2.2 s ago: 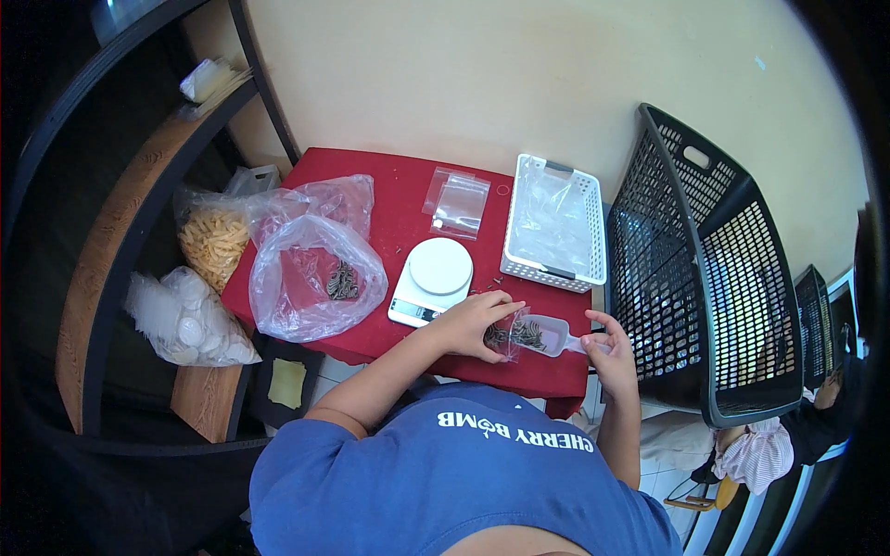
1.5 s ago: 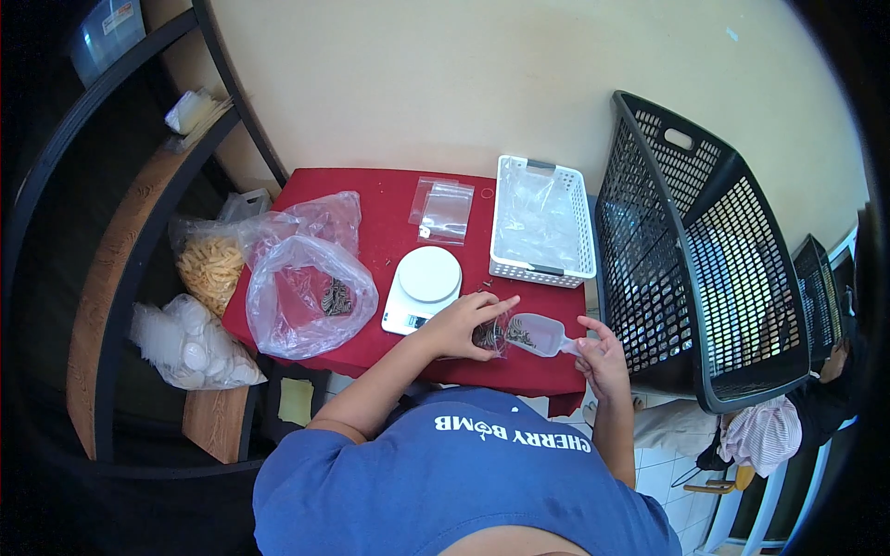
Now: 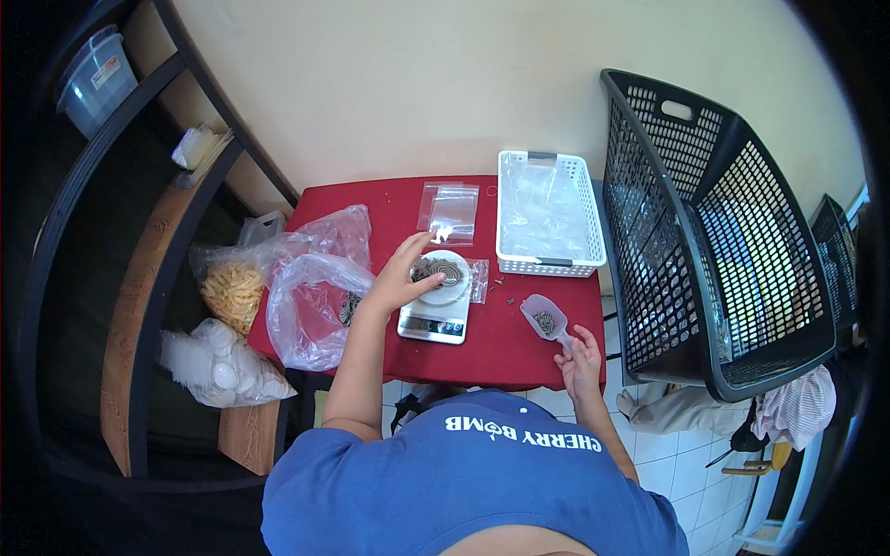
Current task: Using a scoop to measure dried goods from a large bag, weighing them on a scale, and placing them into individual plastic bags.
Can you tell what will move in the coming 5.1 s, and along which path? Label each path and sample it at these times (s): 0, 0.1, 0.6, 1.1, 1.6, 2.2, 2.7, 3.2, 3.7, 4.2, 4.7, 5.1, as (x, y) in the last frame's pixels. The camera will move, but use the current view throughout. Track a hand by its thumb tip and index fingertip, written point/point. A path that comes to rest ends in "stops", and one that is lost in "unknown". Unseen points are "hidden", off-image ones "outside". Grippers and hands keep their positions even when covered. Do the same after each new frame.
translucent plastic scoop: (547, 320) (546, 320) (547, 317) (539, 316) (442, 327) (537, 315) (515, 306) (508, 307) stops
small clear plastic bag: (448, 275) (449, 276) (455, 278) (457, 278) (446, 329) (453, 350) (411, 339) (376, 359) (410, 327) (449, 314) (402, 308) (418, 320)
left hand: (442, 280)/(433, 231) (446, 282)/(436, 234) (470, 298)/(473, 244) (476, 310)/(485, 259) (455, 348)/(463, 296) (475, 346)/(485, 323) (426, 357)/(434, 308) (342, 350)/(383, 298) (292, 241)/(313, 221) (336, 336)/(352, 326) (397, 340)/(418, 324) (388, 323)/(421, 334)
right hand: (576, 340)/(577, 327) (575, 340)/(576, 328) (575, 340)/(577, 328) (569, 331)/(571, 322) (458, 326)/(450, 307) (570, 336)/(567, 324) (529, 329)/(532, 316) (395, 355)/(402, 328) (424, 315)/(431, 303) (487, 292)/(474, 288) (414, 298)/(419, 285) (444, 299)/(445, 301)

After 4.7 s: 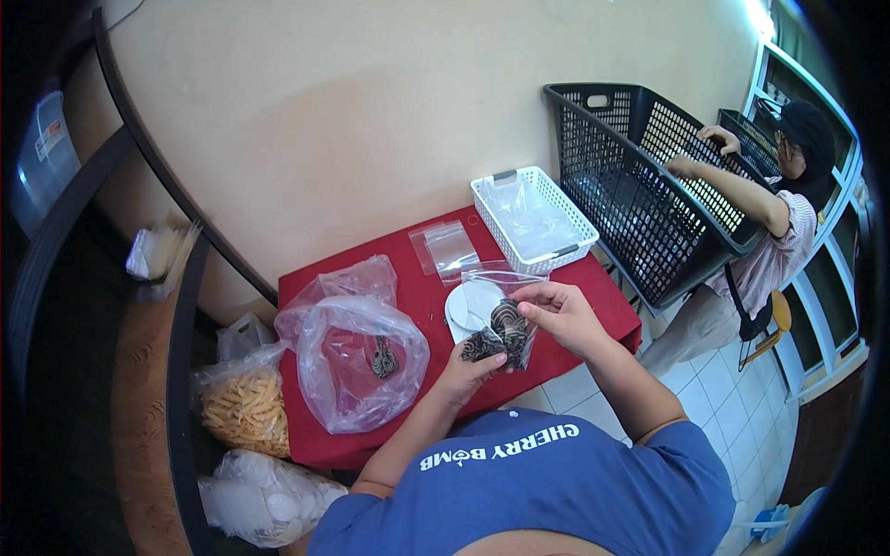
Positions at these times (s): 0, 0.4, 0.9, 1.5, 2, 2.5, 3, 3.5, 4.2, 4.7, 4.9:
small clear plastic bag: (502, 324) (529, 322) (682, 148) (678, 177) (673, 201) (673, 201) hidden hidden hidden hidden hidden
small clear plastic bag: hidden hidden hidden (467, 240) (440, 251) (547, 261) (506, 332) (480, 351) (424, 360) (379, 395) (373, 399)
left hand: (507, 356)/(511, 337) (493, 345)/(517, 345) (446, 351)/(472, 350) (467, 275)/(473, 271) (433, 272)/(420, 272) (521, 301)/(522, 298) (496, 366)/(493, 367) (463, 389)/(460, 388) (441, 401)/(428, 373) (391, 404)/(394, 393) (382, 408)/(384, 400)
right hand: (522, 303)/(513, 295) (563, 282)/(557, 287) (691, 125)/(691, 129) (672, 187)/(666, 185) (681, 288)/(680, 276) (578, 274)/(560, 273) (535, 315)/(527, 325) (502, 342)/(498, 345) (426, 381)/(430, 377) (386, 401)/(395, 388) (378, 413)/(383, 392)

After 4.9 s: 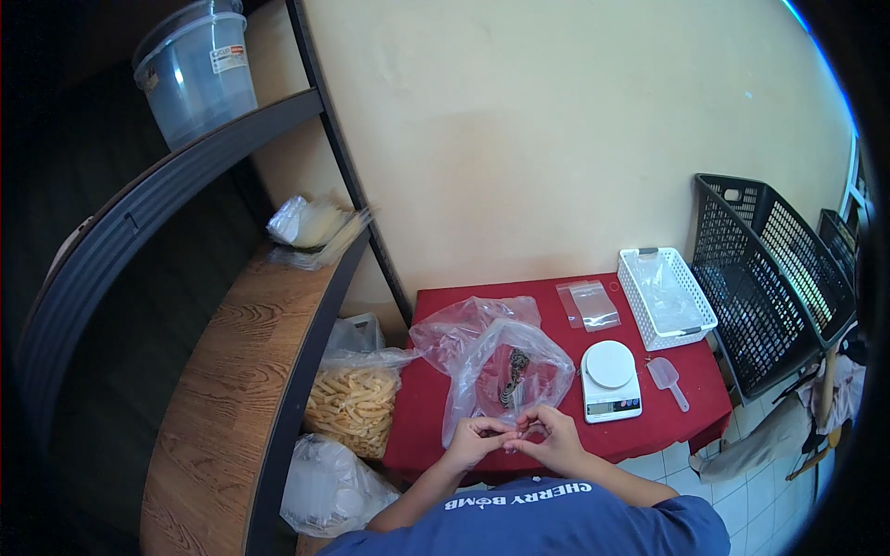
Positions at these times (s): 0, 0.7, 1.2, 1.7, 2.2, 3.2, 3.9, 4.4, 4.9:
small clear plastic bag: (517, 425) (546, 409) (597, 384) (624, 384) (654, 398) (624, 392) (607, 401) (650, 404) (682, 373)
left hand: (511, 436)/(514, 429) (547, 426)/(545, 422) (598, 402)/(595, 406) (619, 408)/(614, 417) (646, 408)/(636, 415) (577, 376)/(552, 354) (596, 438)/(602, 369) (637, 431)/(659, 377) (669, 407)/(675, 354)
right hand: (511, 440)/(522, 422) (560, 426)/(551, 411) (601, 406)/(610, 407) (635, 415)/(632, 406) (653, 423)/(644, 421) (639, 424)/(622, 411) (620, 454)/(591, 426) (645, 449)/(623, 424) (674, 389)/(673, 372)

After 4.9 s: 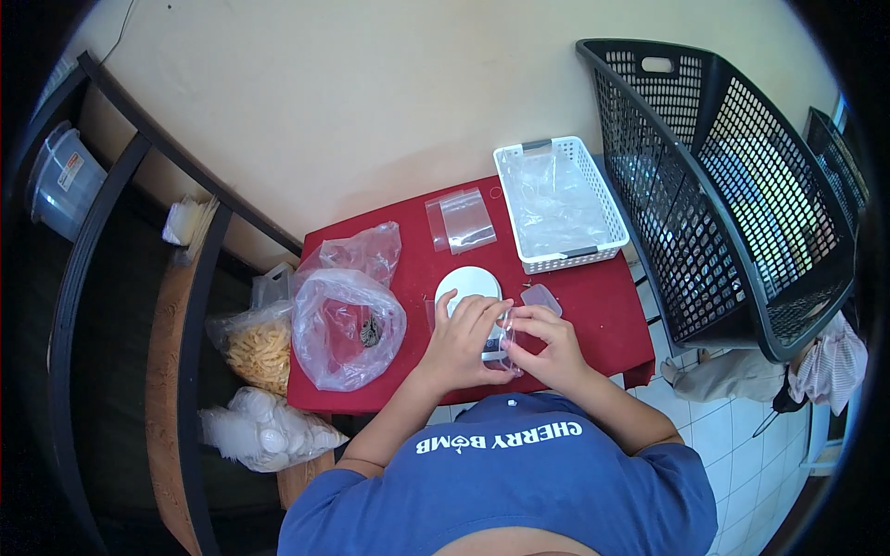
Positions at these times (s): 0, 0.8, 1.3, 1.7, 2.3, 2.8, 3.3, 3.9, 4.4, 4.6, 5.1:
translucent plastic scoop: (541, 299) (544, 312) (528, 312) (375, 298) (387, 289) (385, 312) (405, 317) (399, 319) (399, 312) (385, 321) (355, 339)
small clear plastic bag: (494, 341) (453, 335) (259, 374) (321, 393) (325, 390) (313, 399) (327, 387) (350, 352) (308, 362) (294, 367) (320, 363)
large clear plastic bag of seeds: (348, 314) (348, 314) (348, 314) (342, 316) (346, 316) (333, 325) (356, 320) (377, 299) (358, 308) (332, 313) (332, 313)
left hand: (509, 368)/(507, 305) (473, 358)/(450, 299) (268, 375)/(253, 343) (336, 399)/(329, 375) (330, 398)/(333, 371) (307, 410)/(326, 375) (307, 382)/(337, 350) (315, 324)/(359, 316) (278, 360)/(321, 338) (283, 373)/(300, 336) (341, 376)/(313, 337)
right hand: (506, 351)/(503, 328) (554, 329)/(576, 304) (542, 333)/(542, 337) (379, 321)/(374, 300) (381, 303)/(387, 298) (402, 351)/(387, 325) (414, 363)/(403, 336) (412, 351)/(400, 329) (415, 346)/(414, 323) (413, 351)/(403, 330) (393, 334)/(368, 327)

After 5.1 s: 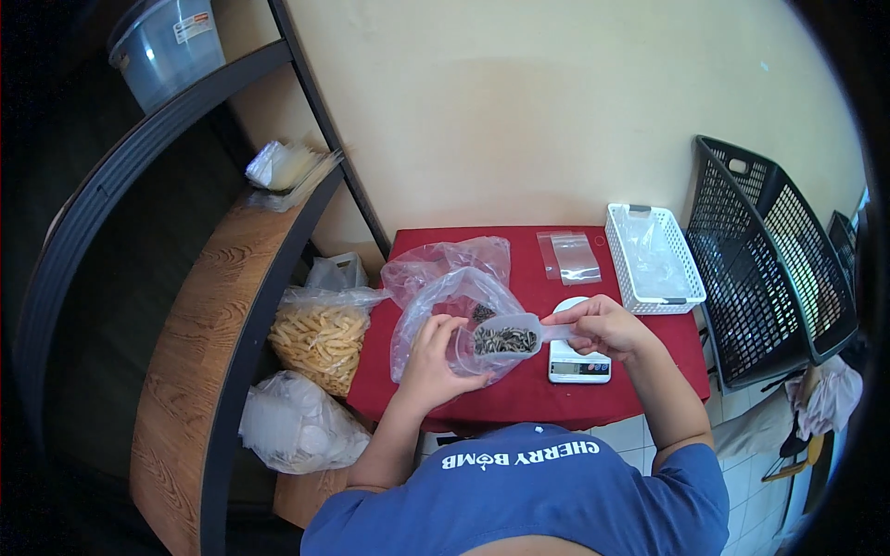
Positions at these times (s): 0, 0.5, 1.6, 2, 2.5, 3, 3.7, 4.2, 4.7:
translucent plastic scoop: (512, 336) (491, 353) (493, 305) (491, 316) (504, 301) (505, 307) (510, 304) (523, 323) (552, 349)
small clear plastic bag: (466, 356) (491, 365) (387, 392) (397, 367) (416, 362) (429, 349) (447, 327) (399, 361) (509, 376)
large clear plastic bag of seeds: (452, 306) (452, 306) (457, 319) (468, 319) (487, 309) (488, 304) (503, 292) (473, 314) (473, 314)
left hand: (488, 374)/(467, 326) (524, 363)/(505, 330) (386, 372)/(401, 364) (379, 335)/(414, 336) (390, 320)/(424, 322) (417, 294)/(453, 290) (427, 273)/(468, 263) (388, 332)/(390, 314) (537, 379)/(518, 334)
right hand: (575, 332)/(545, 323) (522, 371)/(516, 367) (510, 333)/(500, 311) (514, 355)/(502, 329) (520, 335)/(512, 308) (513, 347)/(509, 320) (515, 333)/(511, 311) (555, 354)/(541, 331) (606, 338)/(574, 334)

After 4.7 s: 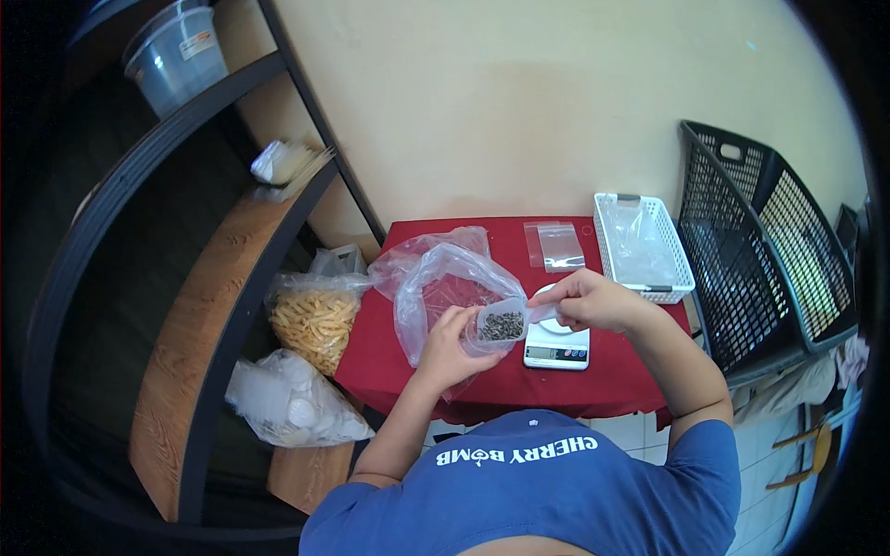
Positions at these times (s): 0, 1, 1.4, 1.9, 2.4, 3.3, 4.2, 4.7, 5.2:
translucent plastic scoop: (506, 321) (463, 276) (471, 274) (482, 278) (490, 284) (479, 293) (613, 298) (621, 329) (628, 334)
small clear plastic bag: (471, 350) (408, 364) (422, 369) (423, 358) (430, 361) (444, 343) (447, 334) (473, 334) (524, 308)
left hand: (500, 354)/(481, 310) (432, 377)/(417, 332) (442, 369)/(428, 336) (443, 360)/(428, 328) (450, 363)/(438, 335) (466, 344)/(441, 310) (416, 306)/(438, 287) (411, 304)/(467, 283) (507, 327)/(524, 291)
right hand: (562, 312)/(530, 308) (489, 303)/(476, 289) (490, 289)/(486, 282) (507, 301)/(493, 287) (515, 321)/(501, 296) (534, 304)/(513, 290) (648, 314)/(637, 300) (620, 342)/(626, 320) (541, 341)/(547, 335)

